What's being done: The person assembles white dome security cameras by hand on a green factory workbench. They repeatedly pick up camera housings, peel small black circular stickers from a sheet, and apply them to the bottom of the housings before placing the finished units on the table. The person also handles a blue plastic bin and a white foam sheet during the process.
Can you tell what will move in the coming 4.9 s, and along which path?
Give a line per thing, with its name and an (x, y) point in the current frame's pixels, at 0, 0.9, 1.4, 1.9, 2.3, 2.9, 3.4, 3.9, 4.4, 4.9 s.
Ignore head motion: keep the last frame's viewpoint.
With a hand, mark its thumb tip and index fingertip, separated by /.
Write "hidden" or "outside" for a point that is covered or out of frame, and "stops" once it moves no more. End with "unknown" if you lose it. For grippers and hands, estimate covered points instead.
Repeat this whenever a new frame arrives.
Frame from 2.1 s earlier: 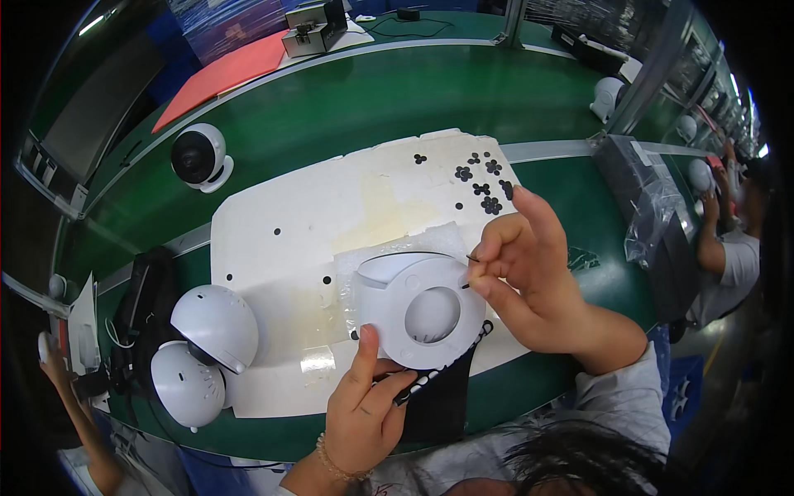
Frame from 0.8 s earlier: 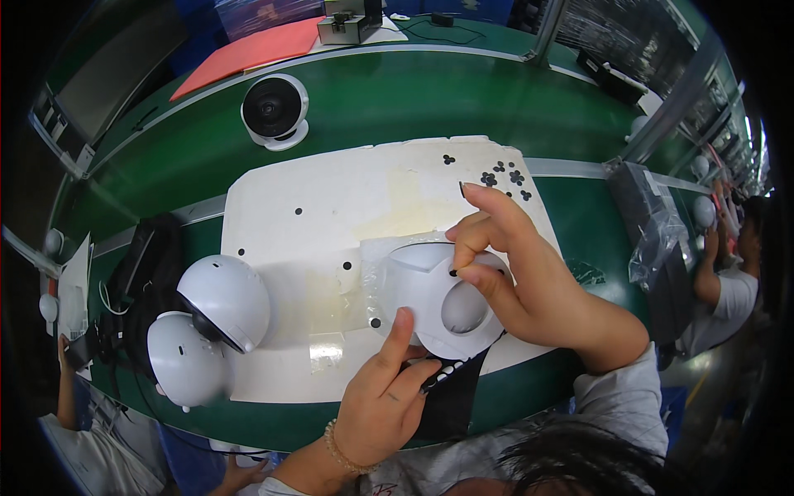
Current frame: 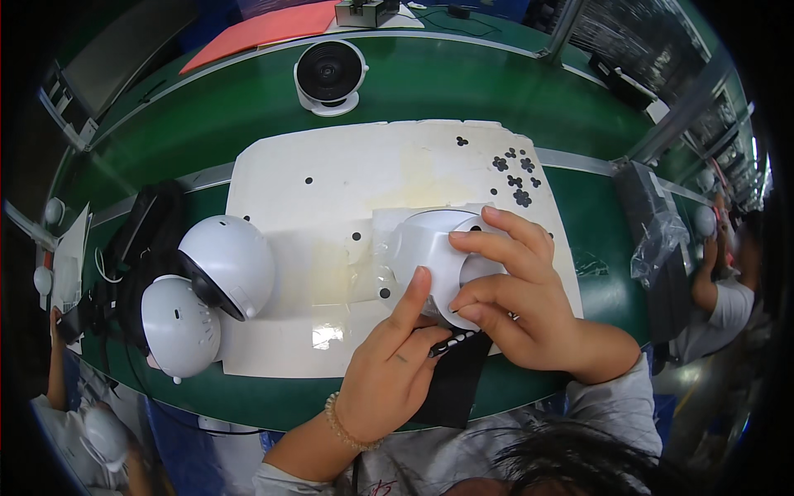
left hand: (431, 348)/(438, 333) (424, 358)/(428, 348) (411, 390)/(432, 375) (404, 397)/(428, 381) (390, 369)/(405, 362) (383, 370)/(393, 362) (379, 376)/(386, 363) (371, 390)/(382, 370) (396, 441)/(416, 421) (390, 423)/(407, 404)
right hand: (471, 312)/(470, 304) (477, 357)/(479, 350) (472, 349)/(470, 340) (476, 348)/(477, 340) (469, 342)/(468, 335) (460, 367)/(453, 337) (488, 253)/(472, 239) (555, 146)/(557, 142) (279, 339)/(251, 315) (376, 248)/(365, 221)

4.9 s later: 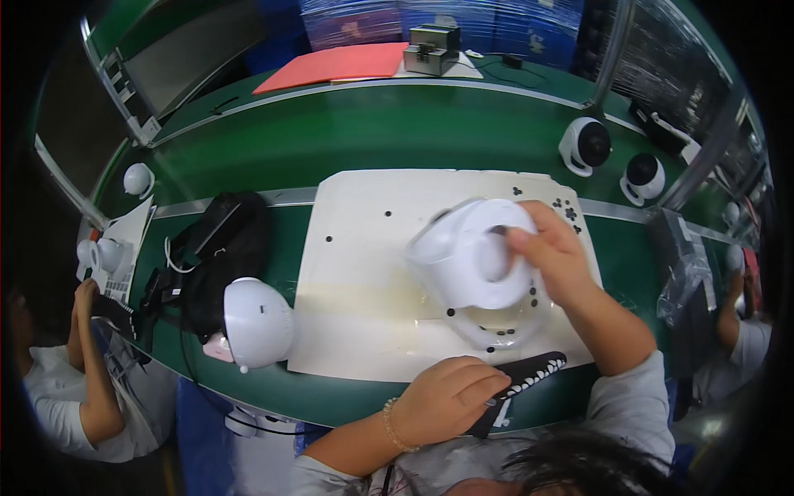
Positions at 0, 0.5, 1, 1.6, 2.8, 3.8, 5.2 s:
left hand: (484, 402)/(508, 378) (492, 377)/(502, 359) (498, 371)/(504, 358) (497, 377)/(506, 361) (490, 379)/(506, 357) (493, 372)/(507, 353) (507, 361)/(505, 354)
right hand: (508, 245)/(495, 228) (552, 347)/(567, 315) (542, 376)/(553, 360) (522, 406)/(521, 382) (554, 285)/(565, 240) (553, 326)/(556, 314) (537, 364)/(540, 350)

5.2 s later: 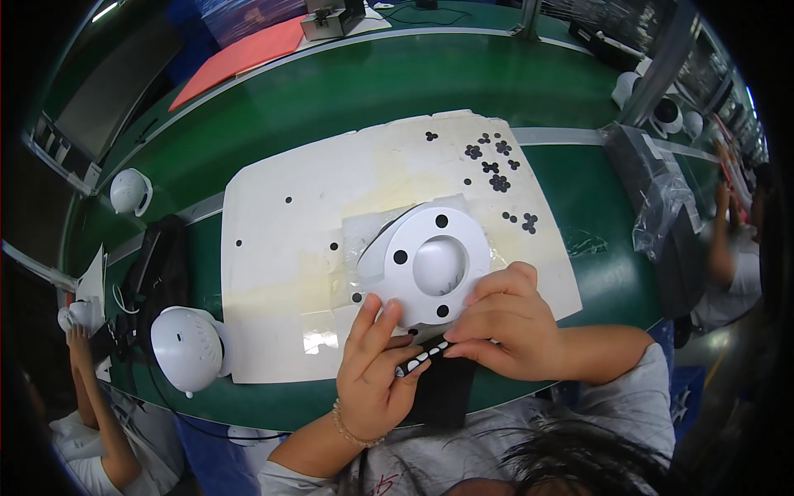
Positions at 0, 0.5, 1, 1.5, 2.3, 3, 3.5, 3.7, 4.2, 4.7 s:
left hand: (421, 353)/(414, 346) (415, 351)/(410, 341) (415, 351)/(412, 341) (417, 358)/(413, 344) (442, 391)/(472, 371) (432, 398)/(463, 375) (386, 356)/(382, 333) (383, 360)/(379, 341) (381, 358)/(373, 345) (386, 361)/(374, 352)
right hand: (455, 354)/(452, 339) (482, 286)/(483, 276) (481, 284)/(480, 273) (486, 245)/(471, 236) (363, 206)/(345, 204) (283, 266)/(284, 255) (466, 273)/(474, 221) (458, 342)/(456, 297) (483, 331)/(479, 318) (451, 341)/(445, 323)

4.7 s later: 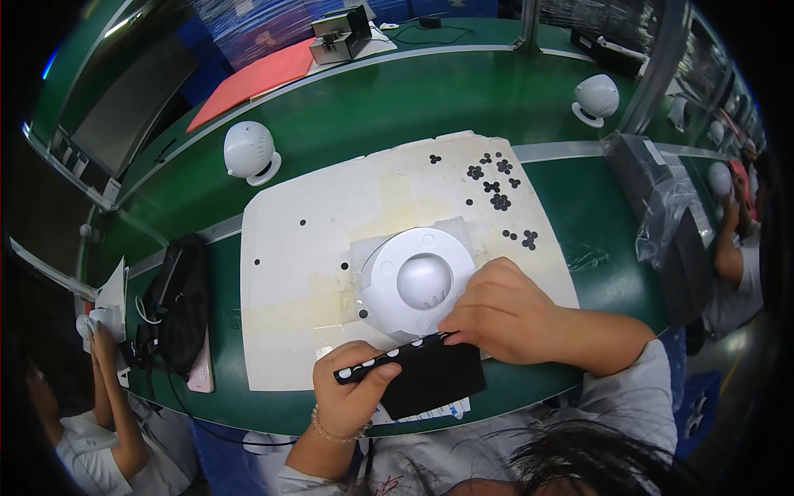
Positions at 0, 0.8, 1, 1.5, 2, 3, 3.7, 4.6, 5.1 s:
left hand: (396, 365)/(385, 357) (399, 367)/(389, 357) (399, 368)/(391, 355) (402, 369)/(401, 354) (415, 378)/(418, 357) (413, 377)/(417, 354) (415, 373)/(419, 351) stops
right hand: (454, 345)/(448, 328) (495, 311)/(485, 289) (488, 325)/(467, 297) (461, 376)/(427, 355) (457, 246)/(446, 166) (434, 272)/(427, 188) (434, 287)/(406, 241) (458, 330)/(451, 315) (463, 348)/(467, 342)

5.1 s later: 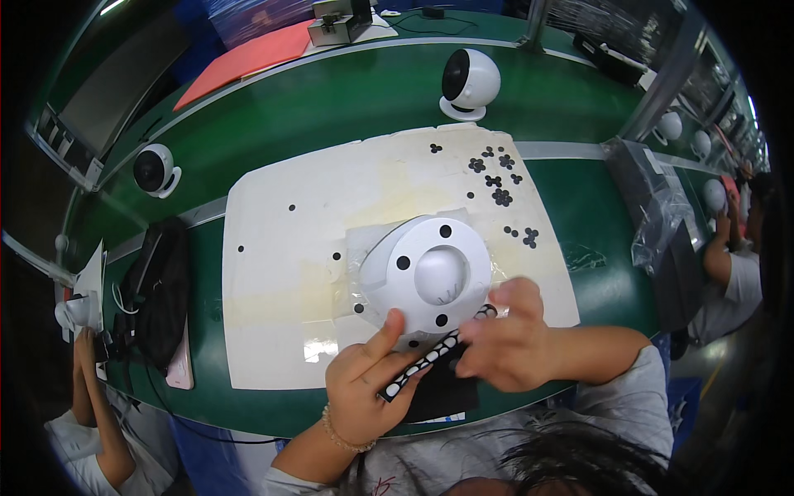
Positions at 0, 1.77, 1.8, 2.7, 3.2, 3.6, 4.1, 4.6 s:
left hand: (412, 368)/(411, 354) (410, 382)/(413, 347) (411, 381)/(414, 346) (393, 378)/(392, 363) (383, 374)/(366, 366) (383, 375)/(363, 365) (388, 374)/(373, 374) (390, 376)/(387, 364)
right hand: (465, 352)/(471, 346) (506, 115)/(521, 109) (511, 117)/(526, 108) (462, 294)/(461, 234) (470, 355)/(465, 341) (456, 354)/(440, 351) (435, 400)/(411, 420) (453, 237)/(454, 141)

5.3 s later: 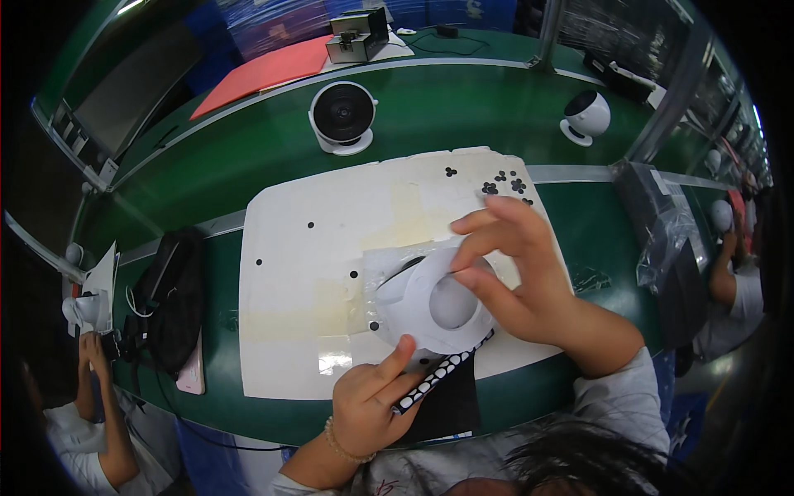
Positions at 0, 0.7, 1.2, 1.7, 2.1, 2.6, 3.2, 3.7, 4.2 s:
left hand: (416, 389)/(419, 374) (417, 387)/(422, 372) (428, 384)/(424, 375) (427, 383)/(422, 372) (425, 382)/(420, 372) (428, 382)/(425, 367) (427, 380)/(424, 365) (424, 378)/(417, 361) (305, 309)/(278, 291)
right hand: (467, 274)/(477, 203) (464, 310)/(442, 283) (460, 344)/(461, 341) (456, 375)/(454, 356) (498, 321)/(500, 314) (499, 318)/(498, 309) (500, 321)/(499, 307) (497, 300)/(486, 265) (437, 152)/(427, 144)

